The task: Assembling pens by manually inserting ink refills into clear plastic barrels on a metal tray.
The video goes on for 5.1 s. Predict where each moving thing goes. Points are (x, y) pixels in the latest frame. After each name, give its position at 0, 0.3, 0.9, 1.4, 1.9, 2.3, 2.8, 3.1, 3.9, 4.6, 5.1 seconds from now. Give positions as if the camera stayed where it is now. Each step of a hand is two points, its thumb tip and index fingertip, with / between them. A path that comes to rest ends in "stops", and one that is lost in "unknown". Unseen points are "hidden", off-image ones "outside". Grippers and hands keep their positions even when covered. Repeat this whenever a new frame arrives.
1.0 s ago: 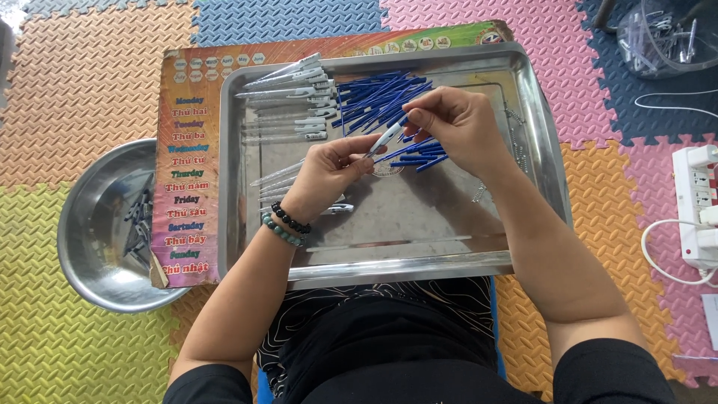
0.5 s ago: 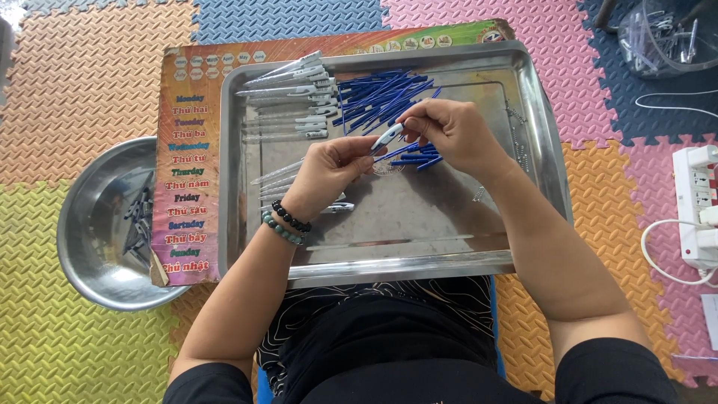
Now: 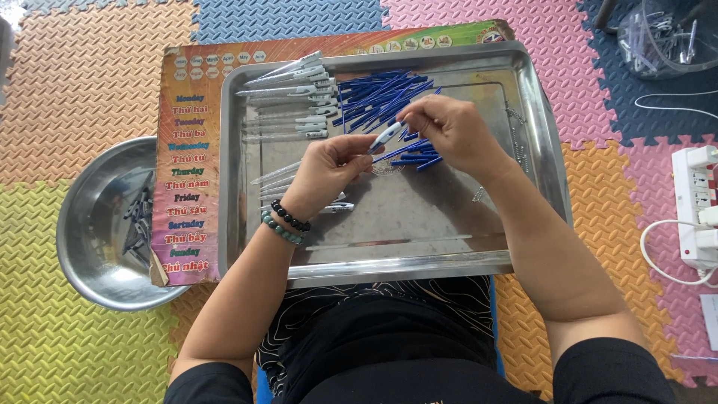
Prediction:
clear pen barrel with white grip: (378, 143) (253, 112) hidden hidden hidden hidden hidden hidden hidden hidden hidden
clear pen barrel with white grip: hidden (292, 168) (292, 168) (299, 164) (360, 135) (382, 147) (384, 148) (382, 145) (372, 140) (375, 145) (379, 148)
left hand: (368, 159)/(375, 136) (257, 133)/(253, 99) (81, 228)/(72, 212) (284, 169)/(293, 154) (359, 162)/(365, 134) (379, 174)/(383, 136) (380, 175)/(384, 137) (377, 171)/(382, 133) (369, 168)/(374, 132) (369, 169)/(377, 137) (371, 170)/(379, 143)
right hand: (406, 115)/(403, 122) (433, 107)/(434, 106) (509, 91)/(507, 90) (503, 111)/(501, 112) (425, 100)/(426, 91) (406, 110)/(411, 104) (410, 112)/(413, 109) (409, 108)/(408, 112) (444, 87)/(442, 84) (442, 96)/(438, 91) (438, 93)/(432, 92)

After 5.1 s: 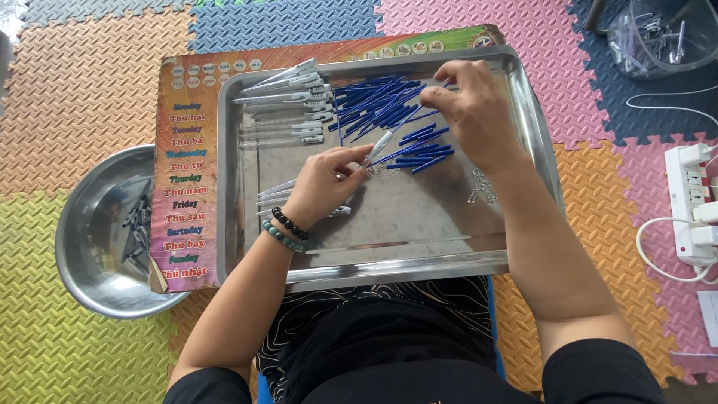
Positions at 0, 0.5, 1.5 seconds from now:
left hand: (365, 174)/(373, 148) (366, 170)/(367, 132) (366, 173)/(369, 138)
right hand: (430, 97)/(423, 97) (415, 107)/(409, 96) (411, 113)/(406, 112)

